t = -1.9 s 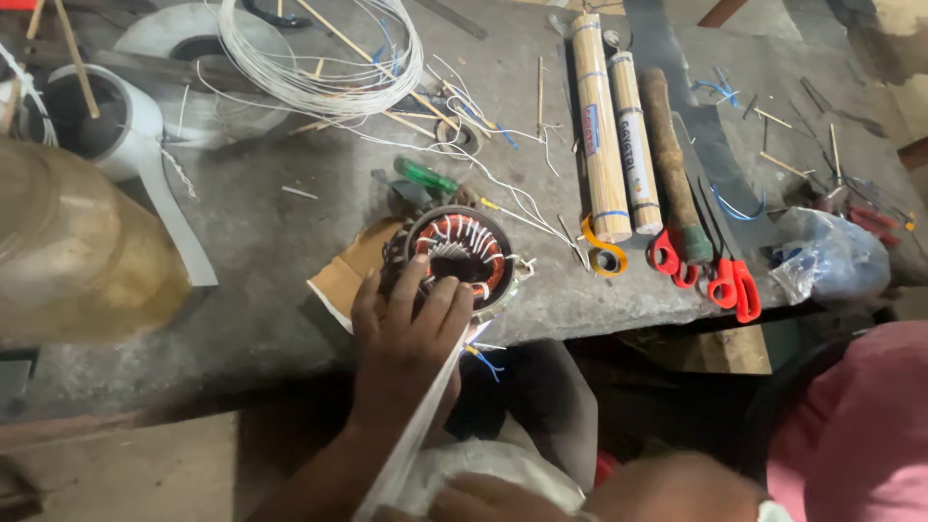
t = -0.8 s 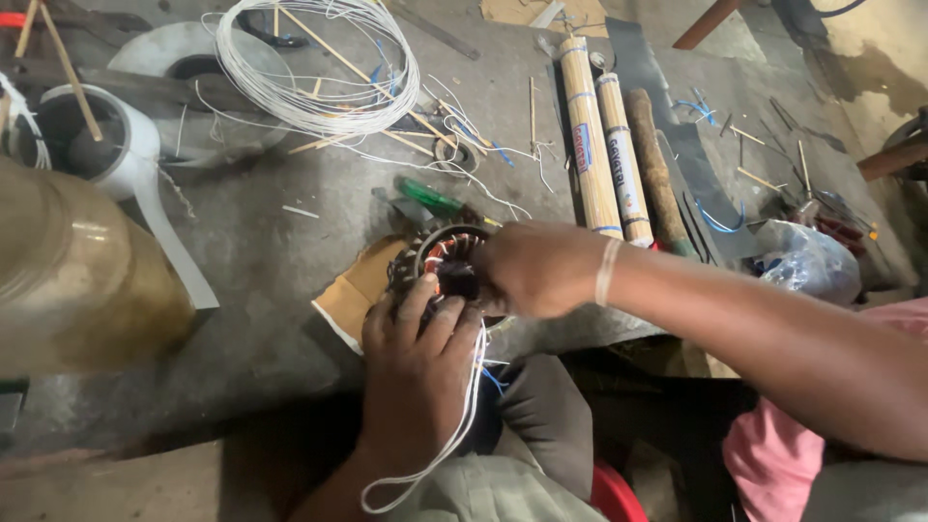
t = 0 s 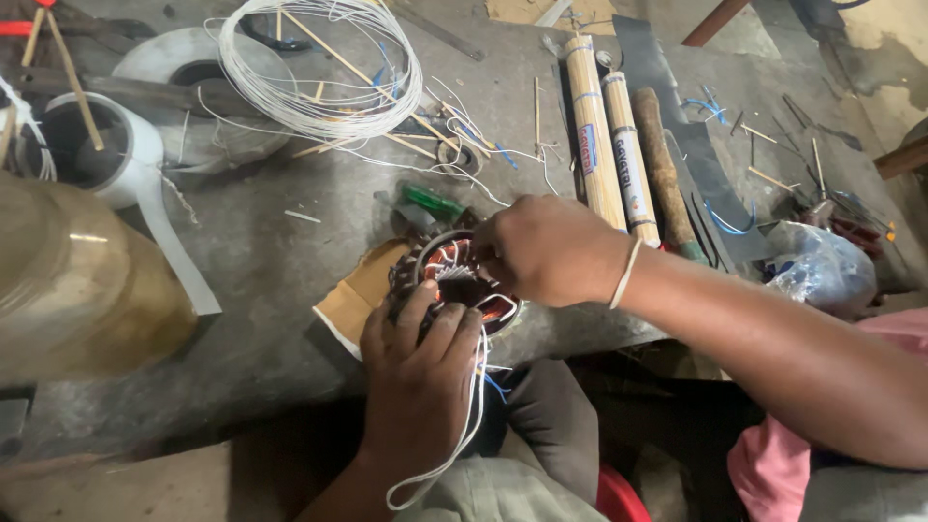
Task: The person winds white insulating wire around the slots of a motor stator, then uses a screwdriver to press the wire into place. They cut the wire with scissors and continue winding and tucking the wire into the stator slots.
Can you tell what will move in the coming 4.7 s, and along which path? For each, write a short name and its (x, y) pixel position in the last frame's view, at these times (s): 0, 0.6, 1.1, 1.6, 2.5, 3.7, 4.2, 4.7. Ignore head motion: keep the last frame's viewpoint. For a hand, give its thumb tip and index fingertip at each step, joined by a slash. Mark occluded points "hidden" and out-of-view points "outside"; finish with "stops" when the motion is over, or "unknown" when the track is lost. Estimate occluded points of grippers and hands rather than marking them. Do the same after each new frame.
length of white binding wire: (470, 421) (471, 416) (469, 412) (483, 359) (485, 344) (460, 303) (451, 292) (436, 315)
brown cardboard piece: (357, 299) (357, 299) (357, 299) (357, 299) (357, 299) (357, 299) (357, 299) (401, 365)
left hand: (477, 350)/(473, 312) (477, 349)/(472, 312) (475, 347)/(469, 308) (475, 349)/(470, 308) (477, 349)/(466, 304) (473, 349)/(464, 310) (444, 353)/(452, 311) (449, 308)/(402, 204)
right hand: (484, 276)/(489, 265) (519, 268)/(522, 258) (495, 289)/(497, 281) (526, 261)/(500, 252) (489, 275)/(492, 274) (456, 286)/(462, 266) (440, 279)/(468, 261) (435, 267)/(453, 249)

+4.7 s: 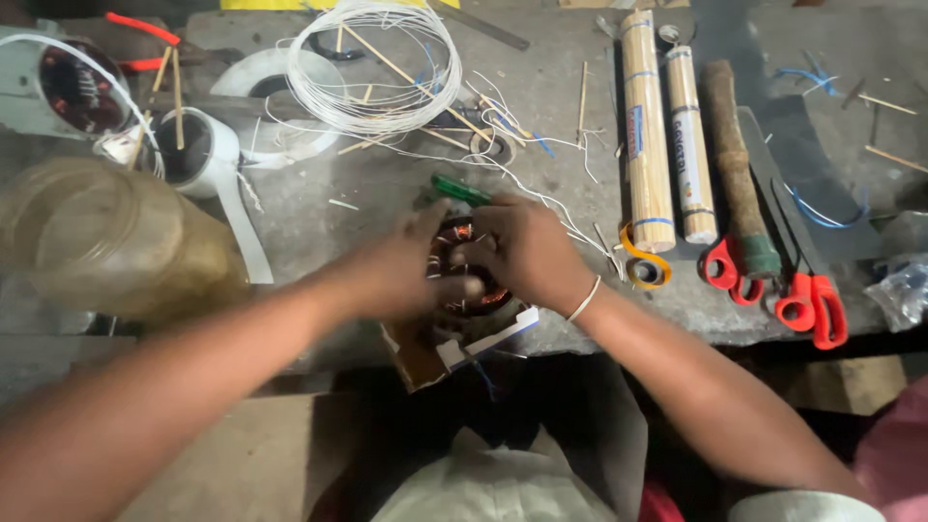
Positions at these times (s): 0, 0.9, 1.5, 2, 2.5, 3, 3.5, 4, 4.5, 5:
motor stator with copper windings: (473, 276) (458, 278) (491, 261) (491, 268) (474, 268) (479, 273) (491, 273) (490, 282) stops
length of white binding wire: (464, 302) (458, 284) (528, 307) (510, 376) (491, 384) (489, 378) (562, 204) (482, 271) (500, 201) (493, 253)
brown cardboard piece: (423, 345) (388, 268) stops
left hand: (475, 295)/(437, 194) (471, 346)/(454, 256) (515, 337)/(499, 287) (504, 320)/(494, 294) (505, 323)/(492, 298) (510, 331)/(502, 300) (514, 343)/(499, 296) (511, 340)/(495, 297) (510, 340)/(493, 299) (505, 343)/(488, 300)
right hand: (465, 254)/(484, 237) (452, 254)/(465, 241) (534, 341)/(562, 331) (542, 512)/(540, 484) (493, 278)/(504, 264) (486, 240)/(483, 237) (659, 29)/(692, 67) (502, 247)/(512, 244) (522, 263)/(512, 266) (478, 283)/(506, 249)

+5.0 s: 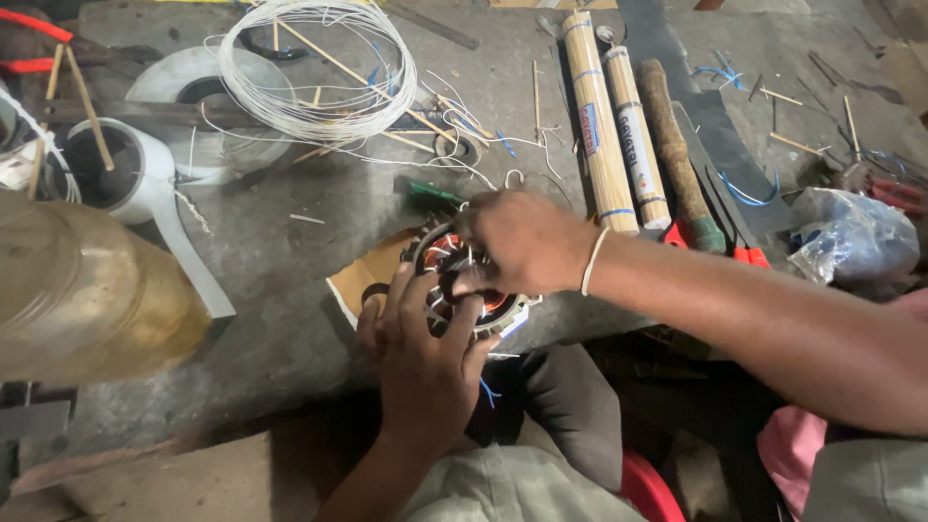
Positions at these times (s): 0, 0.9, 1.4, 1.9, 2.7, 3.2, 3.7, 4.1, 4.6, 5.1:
motor stator with copper windings: (464, 284) (463, 285) (443, 289) (434, 297) (430, 303) (451, 293) (475, 284) (495, 300) (487, 281) (481, 278)
length of white binding wire: (470, 255) (509, 182) (465, 208) (461, 211) (461, 218) (446, 286) (412, 241) (494, 193) (623, 118) (601, 247)
brown cardboard piece: (368, 278) (368, 278) (368, 278) (368, 278) (368, 278) (409, 361) (373, 302) stops
left hand: (491, 343)/(472, 302) (456, 306)/(443, 309) (448, 331)/(458, 331) (447, 349)/(466, 341) (492, 358)/(474, 327) (426, 263)/(421, 216) (456, 326)/(417, 271) (491, 252)/(481, 241) (455, 247)/(469, 246) (499, 332)/(501, 318)
right hand: (459, 286)/(482, 250) (450, 254)/(435, 238) (434, 275)/(432, 260) (438, 292)/(443, 281) (442, 289)/(438, 286) (429, 271)/(443, 253) (477, 254)/(472, 234) (466, 241)/(462, 221) (704, 83)/(709, 66) (889, 138)/(886, 128)

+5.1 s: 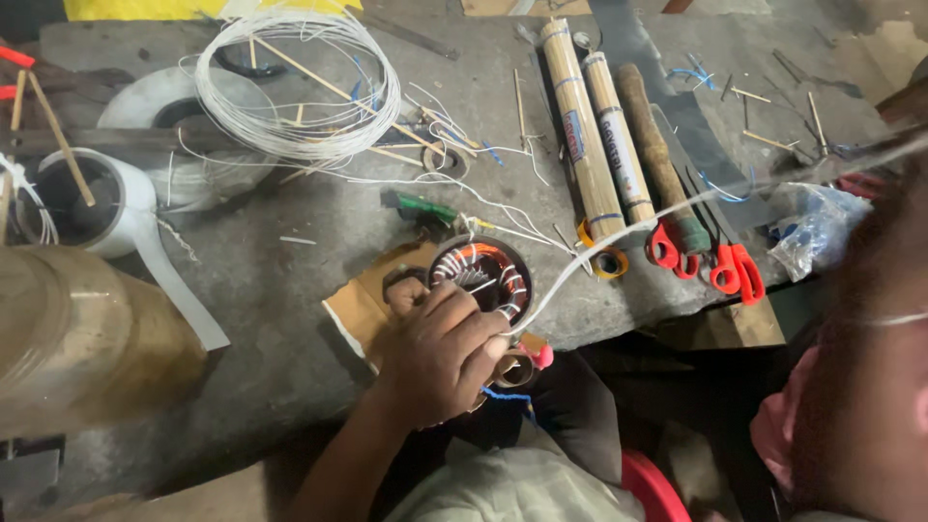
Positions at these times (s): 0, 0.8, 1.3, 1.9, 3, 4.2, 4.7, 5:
length of white binding wire: (594, 254) (520, 363) (532, 366) (524, 363) (502, 330) (550, 318) (532, 324) (565, 337)
left hand: (499, 344)/(501, 329) (485, 305)/(480, 287) (491, 306)/(484, 299) (475, 323)/(459, 310) (514, 387)/(508, 409) (510, 385)/(507, 397) (540, 321)/(550, 282) (583, 313)/(599, 274)
right hand: (859, 138)/(856, 129) (503, 298)/(483, 268) (525, 303)/(533, 288) (570, 296)/(585, 295) (562, 287)/(561, 278) (550, 273)/(546, 258) (587, 287)/(581, 250) (567, 372)/(551, 296)

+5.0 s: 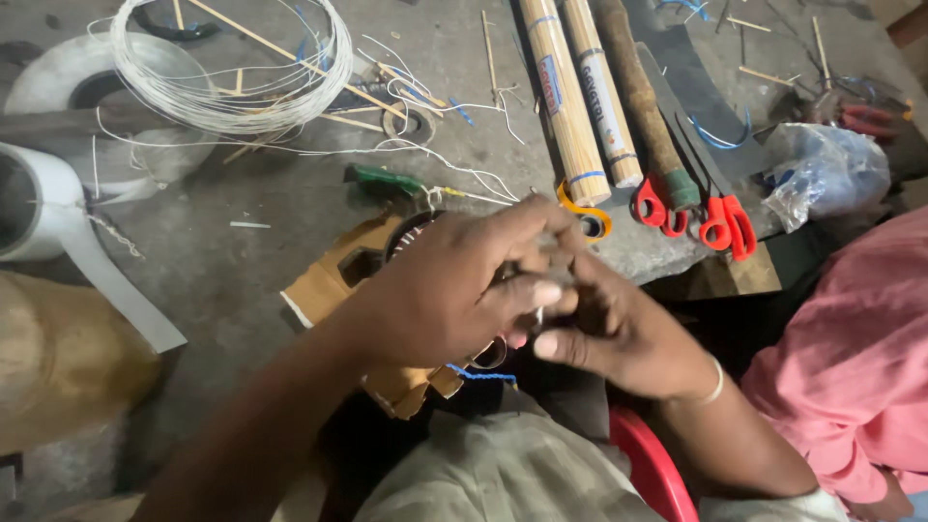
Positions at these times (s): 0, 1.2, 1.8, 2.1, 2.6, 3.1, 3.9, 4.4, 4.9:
motor stator with copper windings: (428, 254) (460, 280) (455, 276) (457, 274) (450, 272) (438, 264) (443, 260) (438, 263) (433, 264)
length of white binding wire: (539, 312) (550, 162) (495, 154) (495, 161) (481, 154) (459, 230) (455, 220) (345, 325) (342, 352)
left hand: (554, 289)/(571, 245) (540, 135)/(564, 95) (464, 192)/(462, 164) (448, 235)/(436, 219) (444, 232)/(434, 212) (216, 456)/(247, 372) (414, 246)/(412, 234) (88, 505)/(106, 484) (131, 518)/(154, 521)
right hand: (545, 346)/(527, 266) (502, 239)/(514, 215) (482, 221)/(482, 204) (478, 218)/(467, 202) (477, 213)/(464, 196) (465, 211)/(457, 200) (472, 203)/(464, 192) (471, 211)/(459, 199) (453, 219)/(449, 198)

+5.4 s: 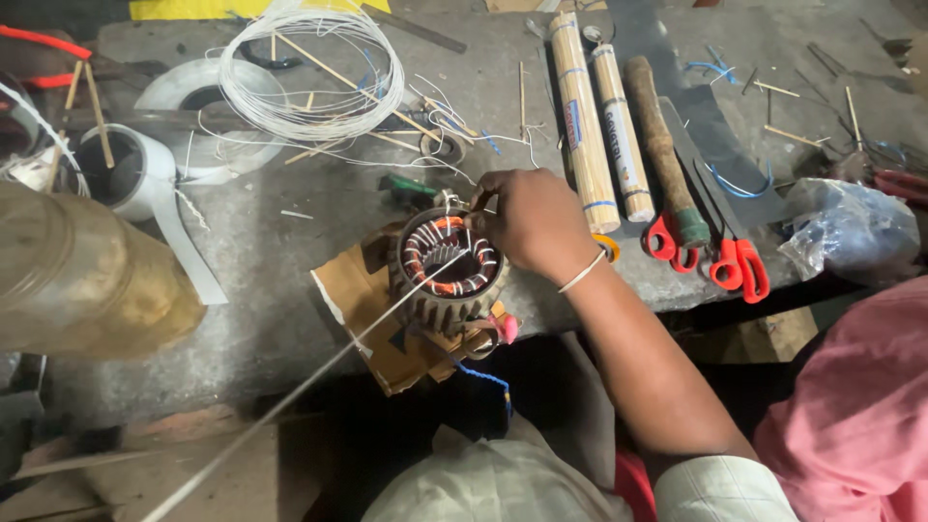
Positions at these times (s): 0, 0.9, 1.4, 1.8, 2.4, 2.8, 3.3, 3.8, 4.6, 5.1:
motor stator with copper windings: (448, 267) (463, 270) (461, 274) (463, 281) (479, 298) (485, 301) (505, 318) (476, 296) (435, 281) (452, 272)
length of white binding wire: (326, 365) (467, 249) (457, 261) (457, 268) (461, 277) (468, 283) (508, 312) (452, 287) (410, 309) (561, 276)
left hand: (150, 448)/(158, 435) (465, 268)/(467, 263) (433, 241)/(436, 242) (430, 248)/(440, 240) (440, 286)/(448, 283) (452, 303)/(446, 296) (487, 331)/(483, 323) (420, 286)/(432, 282) (436, 260)/(460, 230) (444, 285)/(442, 257)
right hand: (475, 226)/(481, 207) (474, 227)/(466, 216) (483, 243)/(463, 229) (489, 267)/(473, 202) (509, 267)/(473, 255) (516, 285)/(470, 253) (509, 291)/(484, 276) (490, 283)/(461, 250) (453, 291)/(467, 317) (735, 202)/(727, 209)

